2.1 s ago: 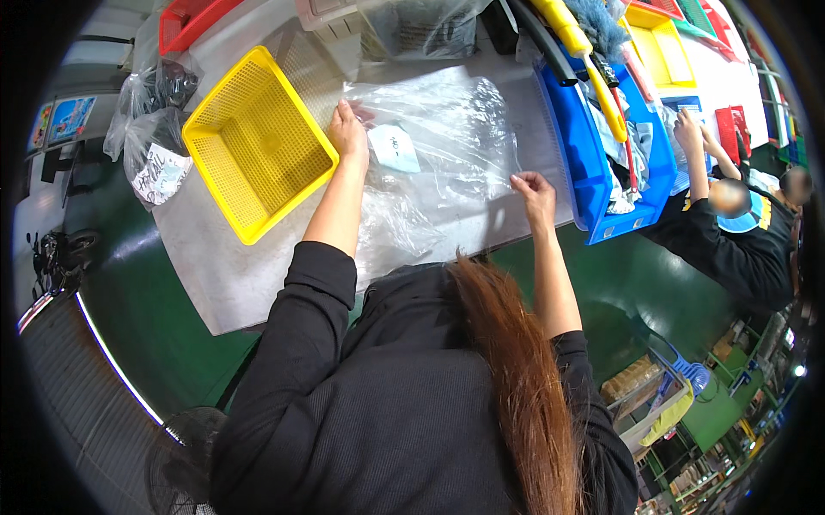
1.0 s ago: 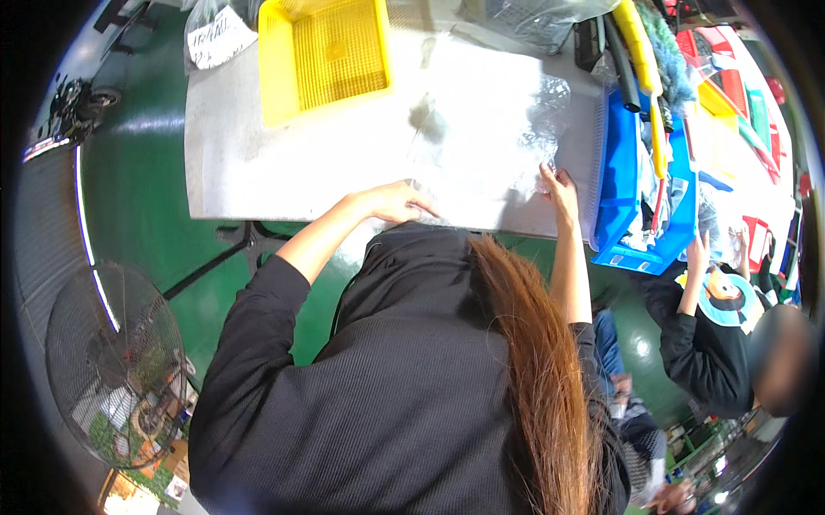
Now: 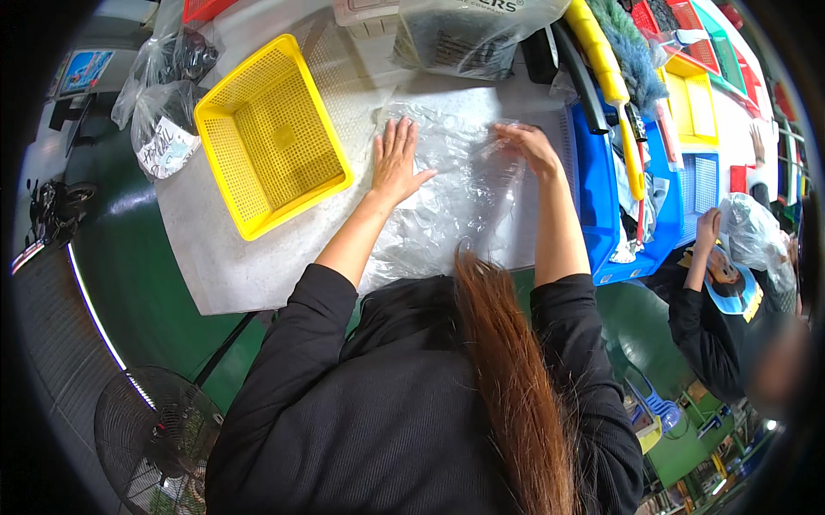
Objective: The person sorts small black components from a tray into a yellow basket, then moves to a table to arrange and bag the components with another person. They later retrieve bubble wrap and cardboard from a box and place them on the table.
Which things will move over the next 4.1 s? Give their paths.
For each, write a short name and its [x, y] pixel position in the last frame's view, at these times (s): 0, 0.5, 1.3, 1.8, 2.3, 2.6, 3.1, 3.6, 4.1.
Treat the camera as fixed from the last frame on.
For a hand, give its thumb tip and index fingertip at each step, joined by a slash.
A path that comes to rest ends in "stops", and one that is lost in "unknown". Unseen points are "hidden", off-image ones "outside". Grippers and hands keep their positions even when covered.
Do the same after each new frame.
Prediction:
clear plastic bag with pale blue label: [449, 167] [454, 170] [462, 171] [466, 159] [546, 174] [541, 169] [503, 183] [478, 198] [466, 199]
plain clear plastic bag: [406, 247] [406, 247] [406, 247] [406, 247] [406, 247] [406, 247] [406, 242] [396, 247] [384, 261]
left hand: [433, 170]/[408, 122] [425, 168]/[414, 132] [420, 120]/[402, 91] [398, 192]/[395, 192] [493, 223]/[466, 175] [497, 234]/[500, 194] [408, 183]/[410, 184] [397, 203]/[391, 205] [372, 231]/[368, 228]
right hand: [499, 128]/[494, 136] [416, 157]/[420, 128] [513, 229]/[529, 211] [491, 202]/[506, 177] [495, 196]/[500, 177] [483, 191]/[490, 171] [485, 188]/[493, 172] [431, 158]/[437, 130] [425, 167]/[437, 124]

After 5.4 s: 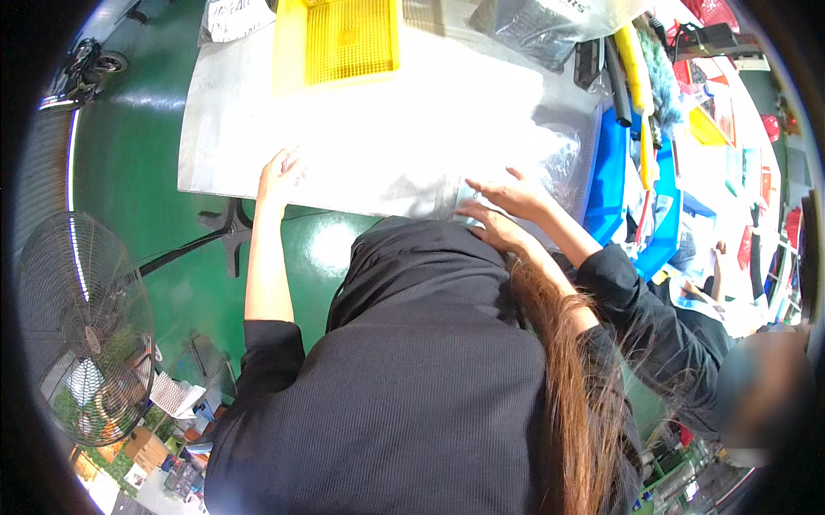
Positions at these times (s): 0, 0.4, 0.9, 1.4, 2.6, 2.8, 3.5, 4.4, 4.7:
clear plastic bag with pale blue label: [522, 174] [521, 178] [519, 197] [519, 197] [519, 197] [519, 197] [519, 197] [508, 197] [518, 228]
plain clear plastic bag: [367, 174] [385, 156] [446, 90] [479, 134] [459, 155] [469, 162] [471, 140] [390, 177] [393, 177]
left hand: [301, 162]/[300, 150] [316, 154]/[328, 123] [373, 170]/[392, 144] [408, 195]/[425, 187] [386, 133]/[385, 114] [393, 170]/[387, 182] [425, 177]/[420, 177] [318, 191]/[314, 182] [334, 173]/[331, 166]
right hand: [467, 230]/[455, 203] [493, 150]/[480, 133] [520, 87]/[525, 63] [533, 123]/[523, 100] [509, 199]/[517, 198] [517, 145]/[539, 154] [501, 169]/[509, 176] [506, 150]/[520, 137] [547, 182]/[554, 177]

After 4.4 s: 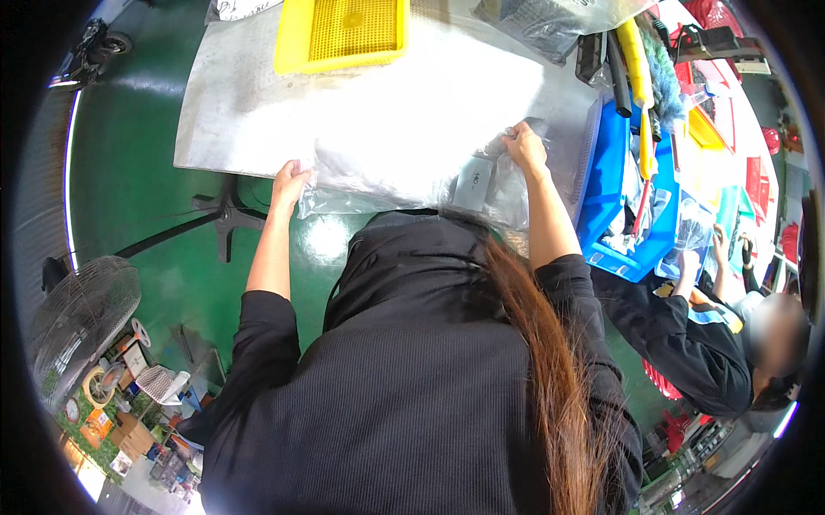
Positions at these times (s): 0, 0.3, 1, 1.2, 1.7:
clear plastic bag with pale blue label: [503, 180] [511, 204] [461, 155] [445, 147] [465, 150]
plain clear plastic bag: [384, 161] [387, 162] [452, 184] [443, 181] [456, 181]
left hand: [311, 172]/[307, 163] [328, 155]/[326, 147] [409, 155]/[411, 150] [387, 142]/[390, 141] [413, 183]/[390, 141]
right hand: [503, 139]/[517, 128] [543, 169]/[550, 165] [459, 96]/[474, 90] [448, 95]/[466, 75] [482, 149]/[510, 103]

